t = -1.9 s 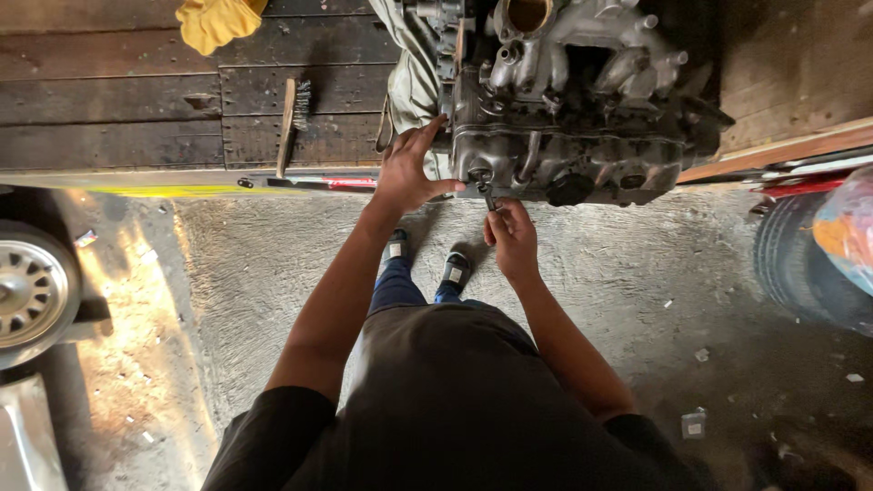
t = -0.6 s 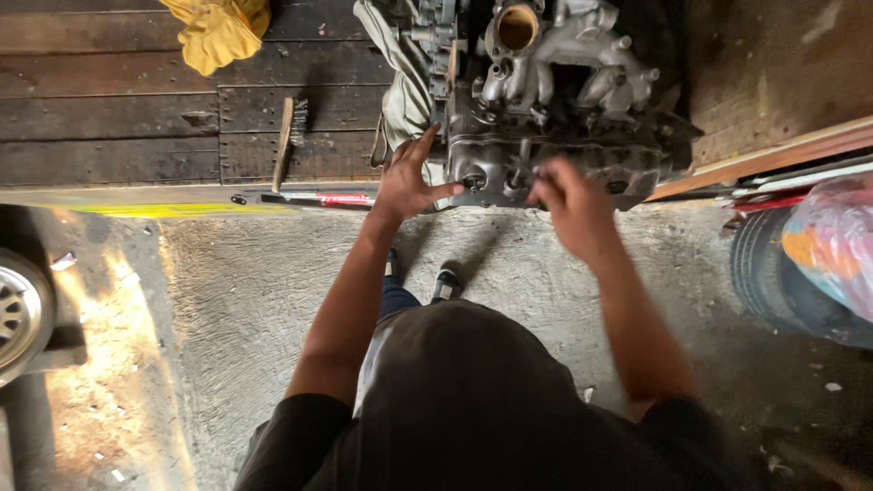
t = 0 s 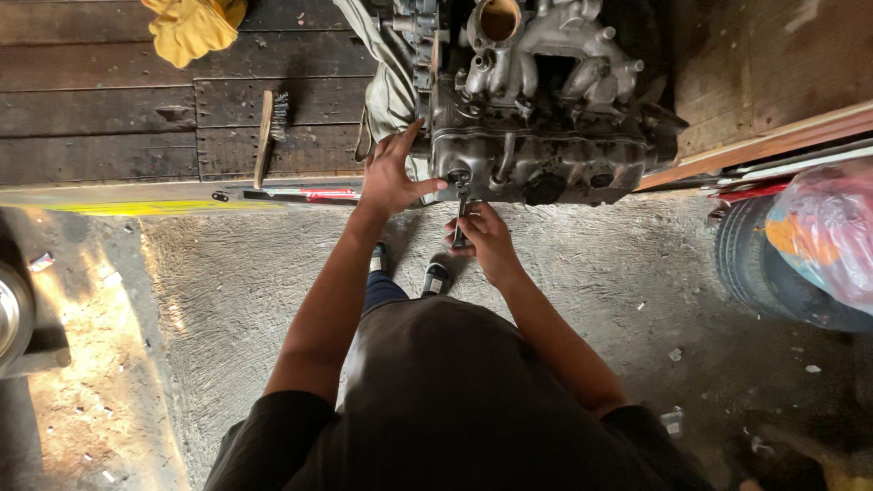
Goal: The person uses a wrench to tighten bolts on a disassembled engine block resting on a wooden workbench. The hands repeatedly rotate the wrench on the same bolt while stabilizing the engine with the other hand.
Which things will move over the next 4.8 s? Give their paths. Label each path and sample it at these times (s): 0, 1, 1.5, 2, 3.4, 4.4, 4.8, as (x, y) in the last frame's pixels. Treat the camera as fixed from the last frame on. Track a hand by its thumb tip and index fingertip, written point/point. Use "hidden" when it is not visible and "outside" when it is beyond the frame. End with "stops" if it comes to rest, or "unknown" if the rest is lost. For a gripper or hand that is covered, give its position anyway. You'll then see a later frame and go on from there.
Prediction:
metal wrench: (461, 214) (487, 202) (502, 193) (462, 217) (493, 188) (462, 219) (461, 222)
right hand: (462, 220)/(460, 215) (487, 208)/(489, 205) (509, 201)/(503, 196) (465, 225)/(461, 219) (508, 193)/(507, 186) (460, 230)/(459, 222) (462, 229)/(463, 220)

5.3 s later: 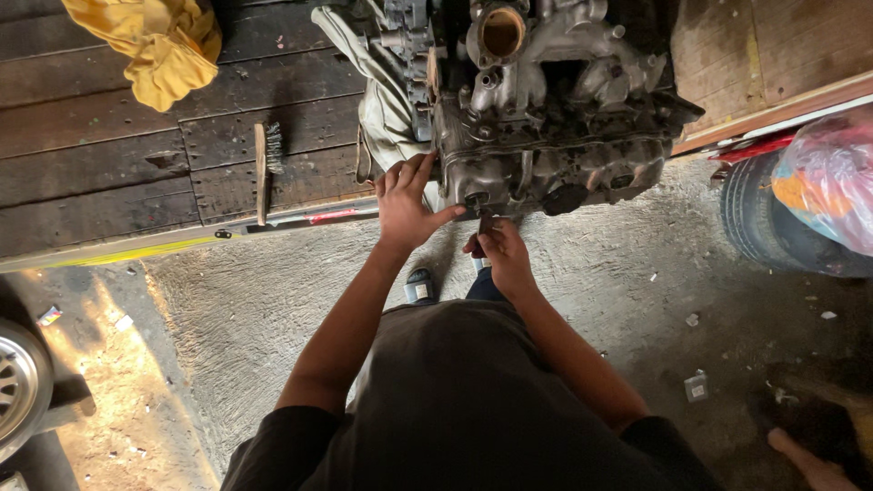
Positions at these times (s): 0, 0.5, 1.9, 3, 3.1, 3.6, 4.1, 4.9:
metal wrench: (482, 235) (478, 230) (479, 229) (506, 209) (505, 206) (493, 232) (473, 231) (492, 218)
right hand: (483, 237)/(481, 226) (479, 235)/(477, 227) (483, 237)/(479, 232) (518, 214)/(517, 208) (518, 212)/(516, 207) (498, 239)/(496, 234) (476, 237)/(474, 228) (488, 220)/(489, 212)

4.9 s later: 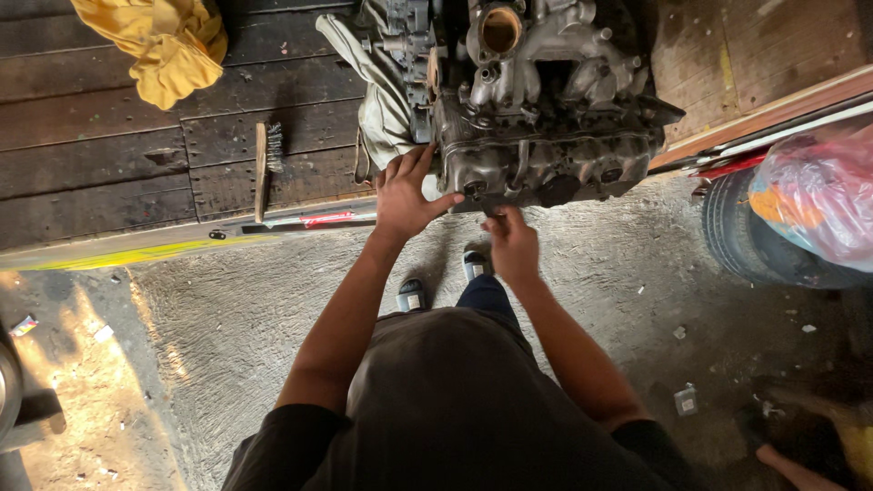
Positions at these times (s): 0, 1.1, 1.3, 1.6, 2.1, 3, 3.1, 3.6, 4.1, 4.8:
metal wrench: (492, 215) (486, 229) (476, 226) (470, 222) (506, 214) (514, 221) (503, 227) (472, 223) (471, 221) (503, 215)
right hand: (489, 217)/(490, 209) (488, 234)/(485, 228) (479, 232)/(477, 223) (470, 227)/(468, 219) (504, 218)/(505, 211) (516, 229)/(515, 223) (501, 241)/(501, 235) (471, 232)/(467, 227) (469, 230)/(468, 226) (495, 219)/(498, 213)

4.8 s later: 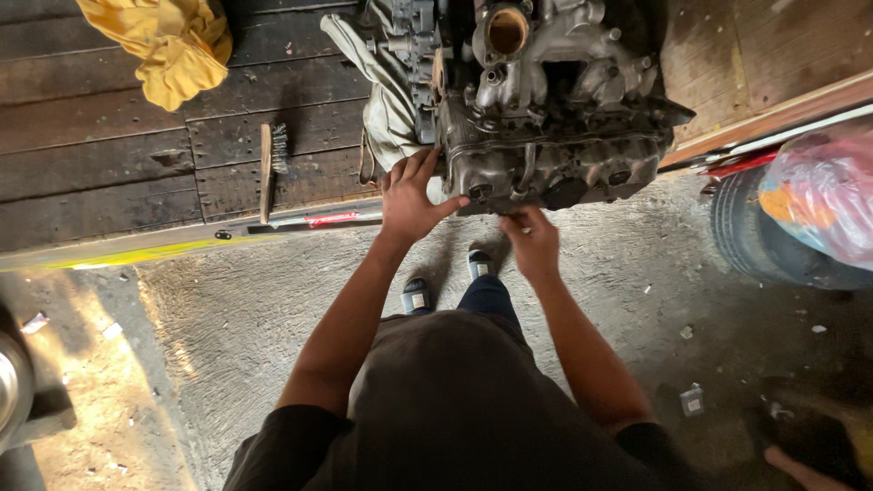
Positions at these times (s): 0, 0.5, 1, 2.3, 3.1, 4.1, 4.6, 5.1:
metal wrench: (510, 215) (510, 191) (525, 222) (489, 219) (532, 204) (480, 225) (483, 221) (521, 204)
right hand: (502, 220)/(505, 214) (520, 192)/(524, 184) (525, 229)/(519, 221) (487, 224)/(486, 216) (537, 208)/(535, 202) (481, 236)/(479, 230) (483, 228)/(483, 223) (532, 206)/(534, 200)

